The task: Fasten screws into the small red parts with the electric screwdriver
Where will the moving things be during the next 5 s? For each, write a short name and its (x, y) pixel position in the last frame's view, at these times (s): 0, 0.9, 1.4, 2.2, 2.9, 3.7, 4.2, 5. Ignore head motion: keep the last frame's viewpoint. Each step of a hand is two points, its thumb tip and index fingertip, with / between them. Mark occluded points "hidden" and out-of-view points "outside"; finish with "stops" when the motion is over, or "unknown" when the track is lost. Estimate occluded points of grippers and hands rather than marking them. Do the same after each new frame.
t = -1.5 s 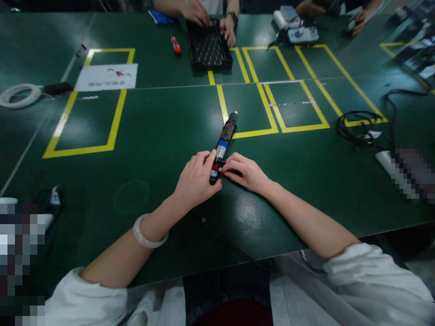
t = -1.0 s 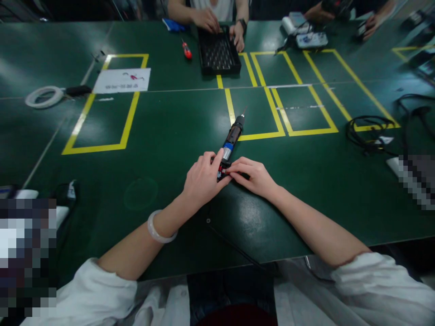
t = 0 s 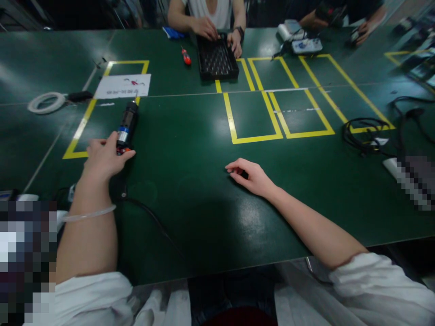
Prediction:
black electric screwdriver with blue label: (126, 126) (104, 128) (106, 131) stops
small red part: (125, 150) (101, 152) (212, 165) (227, 176) (226, 175) (225, 175) (226, 173) (230, 170)
left hand: (137, 149)/(119, 136) (120, 152)/(104, 153) (211, 165)/(217, 152) (227, 177)/(225, 177) (225, 181)/(222, 175) (224, 181)/(223, 175) (224, 180)/(223, 174) (147, 144)/(130, 128)

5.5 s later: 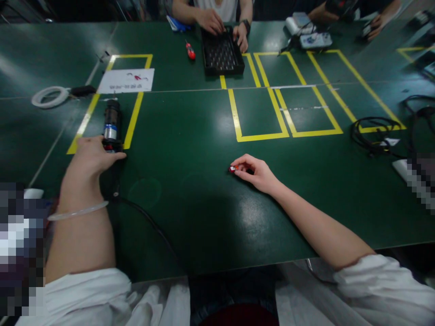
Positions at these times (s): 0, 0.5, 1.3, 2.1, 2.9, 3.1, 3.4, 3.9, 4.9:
black electric screwdriver with blue label: hidden hidden (234, 144) (235, 141) (216, 134) (183, 127) (131, 121) (113, 122) (115, 121)
small red part: (234, 168) (233, 169) (236, 166) (233, 167) (209, 160) (178, 153) (131, 144) (119, 144) (213, 153)
right hand: (235, 173)/(232, 167) (234, 174)/(231, 168) (238, 171)/(238, 170) (241, 167)/(235, 168) (243, 167)/(238, 165) (242, 167)/(237, 167) (241, 168)/(237, 168) stops

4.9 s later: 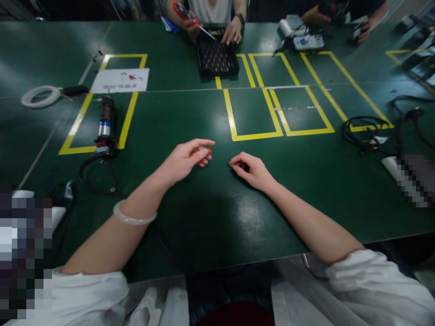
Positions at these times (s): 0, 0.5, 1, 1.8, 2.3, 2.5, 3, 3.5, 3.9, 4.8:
small red part: (208, 152) (228, 168) (229, 166) stops
left hand: (207, 150)/(211, 144) (230, 167)/(233, 155) (229, 162)/(228, 169) (231, 172)/(228, 167) (231, 170)/(227, 166) (230, 172)/(227, 165) (229, 173)/(226, 164) (230, 174)/(228, 163) (233, 174)/(229, 167) (174, 143)/(167, 125)
right hand: (233, 167)/(230, 166) (229, 175)/(228, 171) (232, 171)/(230, 167) (231, 169)/(231, 166) (231, 171)/(231, 164) (231, 172)/(231, 166) (233, 171)/(232, 167) (234, 170)/(231, 167) (234, 172)/(231, 168) (233, 168)/(232, 164)

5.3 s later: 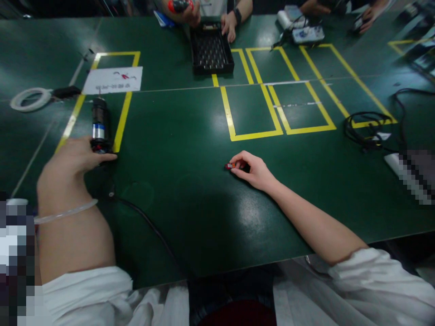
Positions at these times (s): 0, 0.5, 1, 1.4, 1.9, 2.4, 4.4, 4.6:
black electric screwdriver with blue label: (100, 125) (120, 124) (189, 130) (223, 142) (226, 143) (226, 142) (116, 121) (116, 121)
small red part: (230, 166) (229, 166) (229, 166) (228, 167) (227, 169) (224, 169) (144, 134) (220, 168)
left hand: (126, 147)/(102, 148) (144, 149)/(119, 143) (197, 163)/(187, 140) (221, 176)/(219, 150) (223, 177)/(220, 151) (225, 173)/(216, 148) (146, 131)/(145, 129) (221, 167)/(226, 153)
right hand: (233, 170)/(231, 165) (232, 170)/(230, 165) (231, 170)/(230, 165) (231, 171)/(231, 166) (232, 172)/(228, 172) (234, 171)/(228, 170) (232, 171)/(229, 172) (229, 179)/(225, 169)

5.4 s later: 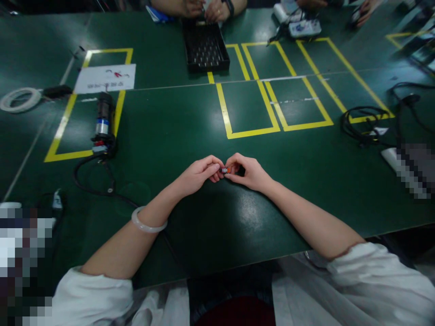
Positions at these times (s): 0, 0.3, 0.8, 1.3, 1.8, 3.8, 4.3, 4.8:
black electric screwdriver with blue label: (103, 121) (103, 121) (103, 121) (103, 121) (103, 121) hidden (161, 122) (224, 145)
left hand: (222, 166)/(223, 169) (225, 173)/(224, 169) stops

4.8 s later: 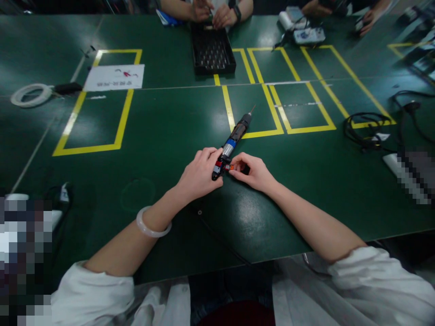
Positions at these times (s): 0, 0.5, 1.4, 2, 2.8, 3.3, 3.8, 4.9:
black electric screwdriver with blue label: (231, 144) (232, 144) (234, 141) (172, 118) (107, 117) stops
small red part: (229, 168) (228, 169) (226, 168) (167, 144) (114, 141) (192, 143) (228, 174) (226, 169)
left hand: (219, 177)/(222, 152) (219, 177)/(222, 152) (226, 171)/(224, 149) (173, 146)/(163, 126) (127, 139)/(106, 134) (188, 145)/(191, 140) (224, 167)/(230, 163) (228, 176)/(223, 170)

